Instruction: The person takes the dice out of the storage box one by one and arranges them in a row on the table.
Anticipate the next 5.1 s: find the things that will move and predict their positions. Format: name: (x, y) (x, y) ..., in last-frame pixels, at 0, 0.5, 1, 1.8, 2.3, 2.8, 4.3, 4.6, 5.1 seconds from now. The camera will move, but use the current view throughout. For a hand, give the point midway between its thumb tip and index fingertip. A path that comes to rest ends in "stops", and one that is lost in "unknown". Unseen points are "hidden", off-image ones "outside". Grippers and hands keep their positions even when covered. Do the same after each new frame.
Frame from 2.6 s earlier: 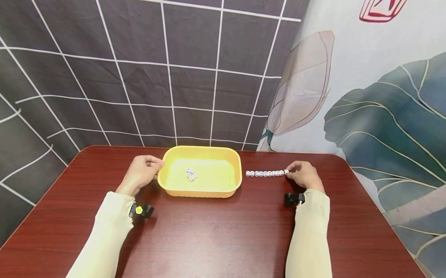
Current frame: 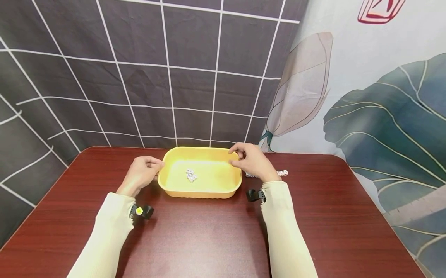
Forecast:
small white die: (194, 177) (194, 177) (194, 177) (194, 177) (195, 177) (197, 176) (214, 164) (218, 162) (226, 159)
right hand: (232, 159) (217, 162) (206, 167) (198, 178) (199, 181) (200, 178) (217, 168) (221, 165) (230, 162)

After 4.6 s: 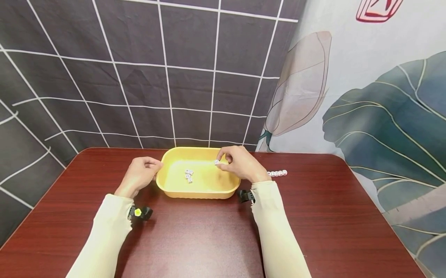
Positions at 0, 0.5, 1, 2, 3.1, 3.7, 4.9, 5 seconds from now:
small white die: (217, 162) (225, 159) (236, 155) (255, 154) (277, 157) (287, 163) (288, 171) (288, 171)
right hand: (220, 166) (229, 162) (239, 159) (258, 157) (282, 159) (291, 165) (293, 174) (293, 173)

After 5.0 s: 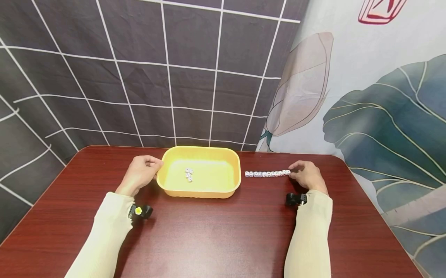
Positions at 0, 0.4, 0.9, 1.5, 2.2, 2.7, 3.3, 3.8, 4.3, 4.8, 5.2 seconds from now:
right hand: (293, 174) (290, 166) (281, 160) (267, 156) (247, 156) (236, 157) (223, 161) (210, 166) (201, 172) (197, 179) (197, 181)

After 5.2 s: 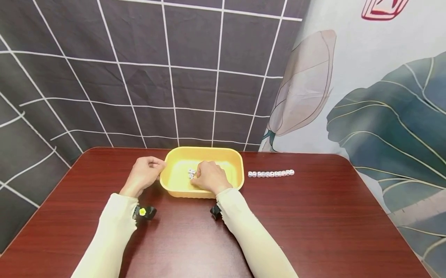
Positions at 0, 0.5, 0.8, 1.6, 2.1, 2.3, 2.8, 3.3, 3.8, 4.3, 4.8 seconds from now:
small white die: (193, 180) (196, 176) (197, 176) (203, 172) (210, 168) (213, 165) (221, 160) (230, 157) (239, 155) (247, 155) (259, 154)
right hand: (199, 182) (200, 179) (200, 178) (206, 176) (213, 171) (216, 168) (225, 164) (235, 161) (243, 158) (252, 158) (264, 157)

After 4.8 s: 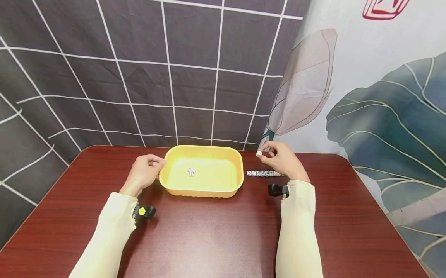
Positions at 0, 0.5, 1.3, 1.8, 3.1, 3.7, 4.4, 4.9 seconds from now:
small white die: (259, 154) (267, 154) (281, 158) (291, 162) (293, 171) stops
right hand: (263, 156) (271, 157) (287, 160) (295, 164) (298, 175) (297, 175) (297, 172) (289, 164)

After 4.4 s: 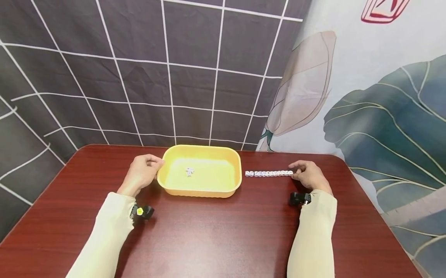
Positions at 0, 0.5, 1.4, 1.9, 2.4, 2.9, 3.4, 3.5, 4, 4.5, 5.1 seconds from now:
right hand: (295, 172) (287, 164) (261, 153) (246, 151) (232, 152) (216, 159) (201, 166) (199, 167) (195, 173) (197, 177) (198, 177)

